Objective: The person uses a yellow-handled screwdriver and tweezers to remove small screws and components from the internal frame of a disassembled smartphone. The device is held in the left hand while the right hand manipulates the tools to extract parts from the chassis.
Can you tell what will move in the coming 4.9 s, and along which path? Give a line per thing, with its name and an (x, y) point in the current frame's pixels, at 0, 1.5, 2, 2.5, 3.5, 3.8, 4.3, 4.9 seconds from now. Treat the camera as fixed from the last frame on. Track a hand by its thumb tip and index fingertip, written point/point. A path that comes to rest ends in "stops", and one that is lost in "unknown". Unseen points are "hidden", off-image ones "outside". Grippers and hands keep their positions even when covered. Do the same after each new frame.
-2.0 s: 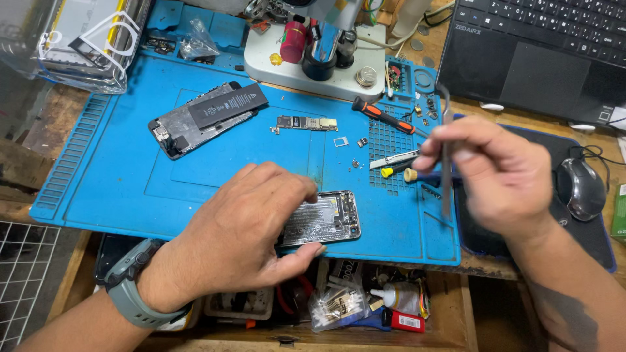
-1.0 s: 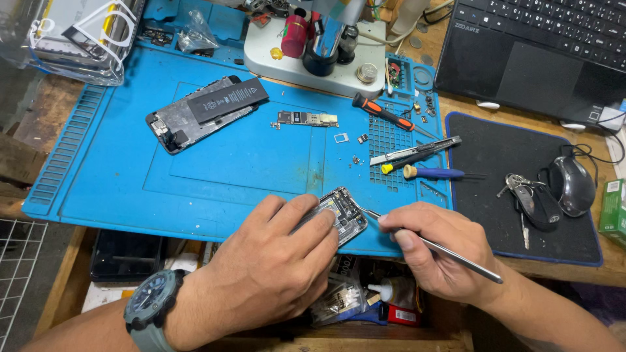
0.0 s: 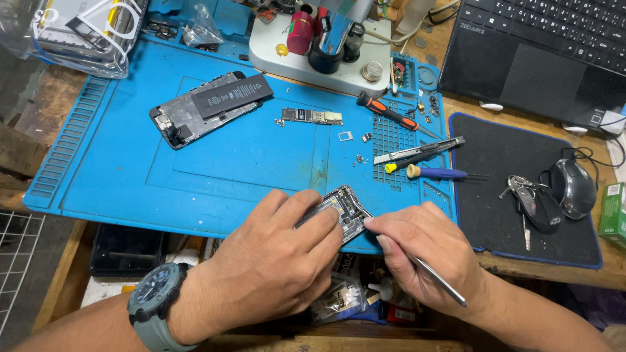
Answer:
metal tweezers: (419, 262) (428, 254) (417, 264) (401, 210) (424, 213) stops
black screwdriver with yellow cap: (415, 158) (415, 158) (415, 158) (415, 158) (410, 172) (405, 173) (406, 181) (428, 145)
left hand: (327, 265)/(332, 233) (324, 266)/(332, 232) (323, 267)/(334, 232) (314, 258)/(335, 222) (304, 247)/(316, 166) (299, 245)/(312, 168) (297, 252)/(304, 161) (297, 241)/(292, 184)
right hand: (381, 236)/(374, 222) (383, 236)/(374, 220) (378, 242)/(372, 225) (385, 238)/(405, 205) (419, 191)/(424, 173) (406, 193)/(407, 175) (406, 190)/(406, 175) (429, 158)/(454, 131)

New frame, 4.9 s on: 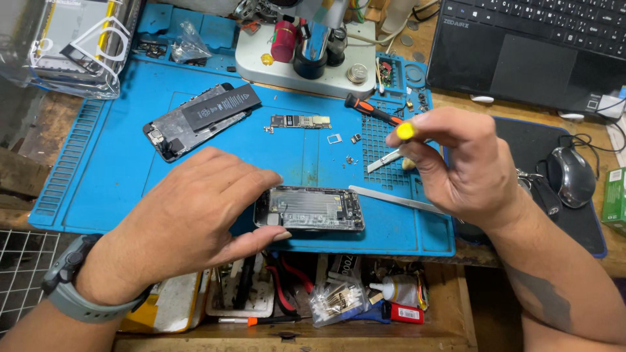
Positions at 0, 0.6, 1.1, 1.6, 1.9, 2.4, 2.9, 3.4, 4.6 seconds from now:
black screwdriver with yellow cap: (403, 134) (427, 158) (426, 164) (381, 172) (378, 173) (376, 165) (385, 183) (392, 191) (386, 206)
left hand: (281, 236)/(273, 181) (281, 242)/(282, 175) (280, 246)/(293, 165) (278, 248)/(286, 163) (276, 247)/(285, 164) (275, 247)/(284, 165) (279, 238)/(278, 188) (280, 247)/(284, 183) (280, 246)/(285, 174)
right hand: (405, 147)/(423, 117) (424, 167)/(465, 127) (430, 174)/(461, 127) (381, 179)/(399, 146) (376, 182)/(390, 150) (369, 171)/(386, 136) (391, 191)/(409, 170) (399, 190)/(414, 173) (386, 210)/(404, 187)

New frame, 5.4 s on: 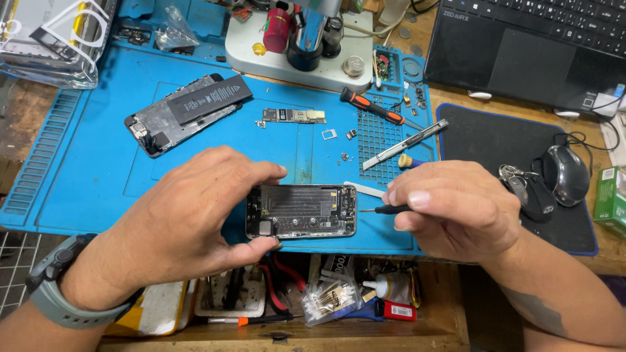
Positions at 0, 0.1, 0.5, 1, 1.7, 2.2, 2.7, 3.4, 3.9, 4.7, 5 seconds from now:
open smartphone chassis: (301, 211) (300, 210) (305, 211) (302, 214) (303, 219) (314, 214) (309, 216) (306, 216) stops
black screwdriver with yellow cap: (393, 208) (391, 209) (406, 189) (403, 177) (399, 175) (381, 200) (366, 209) (365, 211) (364, 214) (370, 220) (374, 225)
left hand: (272, 246)/(278, 174) (272, 246)/(278, 172) (273, 245)/(281, 173) (272, 248)/(280, 170) (273, 254)/(280, 174) (288, 250)/(282, 185) (291, 262)/(270, 214) (289, 262)/(268, 215) (289, 266)/(268, 219) (282, 254)/(266, 221) (281, 256)/(265, 222)
right hand: (394, 215)/(418, 191) (391, 214)/(416, 193) (399, 190)/(430, 176) (390, 176)/(408, 158) (394, 183)/(419, 152) (380, 207)/(409, 188) (367, 208)/(381, 204) (371, 213)/(375, 212) (359, 223)/(369, 215) (354, 233)/(361, 240) (358, 231)/(361, 241)

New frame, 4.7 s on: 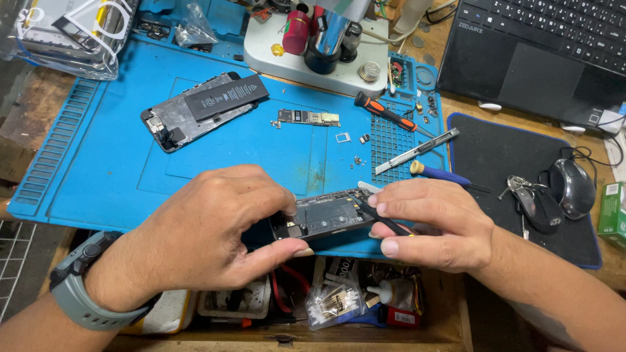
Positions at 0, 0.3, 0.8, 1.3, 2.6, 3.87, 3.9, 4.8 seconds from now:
open smartphone chassis: (324, 216) (322, 217) (325, 217) (323, 222) (346, 157) (328, 182) (328, 181) (345, 215)
black screwdriver with yellow cap: (388, 223) (391, 227) (392, 220) hidden (359, 256) (437, 166) (442, 163) (343, 144)
left hand: (300, 253)/(284, 219) (299, 254)/(283, 221) (302, 257)/(297, 212) (294, 256)/(302, 173) (330, 205)/(343, 180) (294, 223)/(314, 154) (293, 223)/(314, 154) (335, 289)/(350, 164)
right hand: (371, 235)/(380, 242) (374, 233)/(379, 243) (372, 238)/(390, 234) (432, 190)/(458, 189) (337, 241)/(345, 213) (440, 166)/(462, 132) (444, 159)/(463, 125) (340, 158)/(326, 147)

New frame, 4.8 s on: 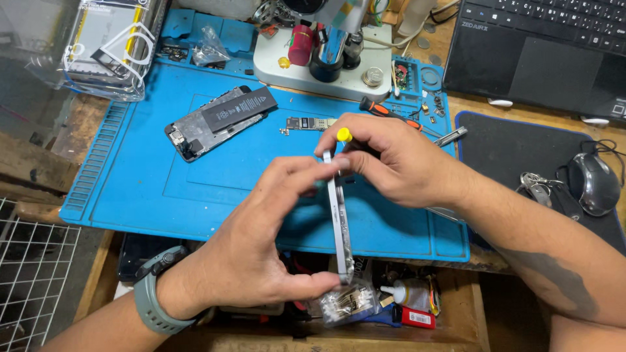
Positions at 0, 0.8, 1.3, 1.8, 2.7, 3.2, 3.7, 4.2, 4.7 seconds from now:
open smartphone chassis: (338, 215) (330, 210) (333, 196) (334, 199) (335, 200) (331, 199) stops
black screwdriver with yellow cap: (340, 149) (354, 132) (418, 162) (361, 186) (361, 186) (349, 183) (346, 182) (341, 192) (349, 185)
left hand: (333, 287)/(339, 166) (342, 270)/(324, 145) (340, 263)/(324, 123) (341, 264)/(326, 126) (342, 267)/(326, 127) (335, 265)/(324, 128) stops
right hand: (339, 162)/(325, 152) (352, 147)/(340, 127) (399, 169)/(401, 148) (359, 195)/(366, 165) (352, 195)/(357, 164) (337, 195)/(340, 169) (342, 196)/(344, 163) (344, 191)/(339, 173) (347, 185)/(346, 162)

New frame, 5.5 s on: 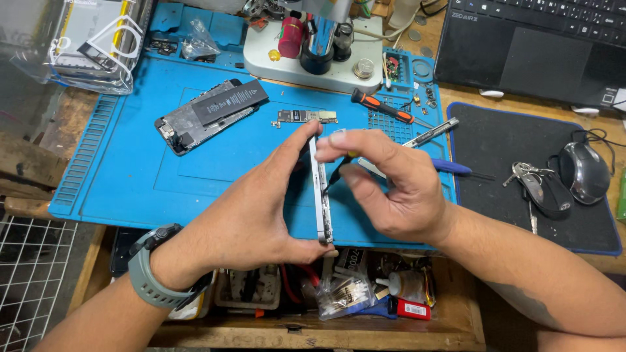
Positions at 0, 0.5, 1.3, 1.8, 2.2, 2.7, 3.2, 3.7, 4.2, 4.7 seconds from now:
black screwdriver with yellow cap: (338, 170) (342, 176) (342, 177) (340, 174) (344, 165) (371, 154) (361, 168) (361, 167) (393, 112) (389, 111)
right hand: (347, 178)/(338, 146) (341, 190)/(337, 159) (340, 194)/(344, 149) (336, 193)/(339, 148) (339, 184)/(349, 122) (360, 172)/(373, 141) (351, 183)/(361, 154) (351, 185)/(361, 156) (387, 116)/(379, 113) (386, 114)/(378, 109)

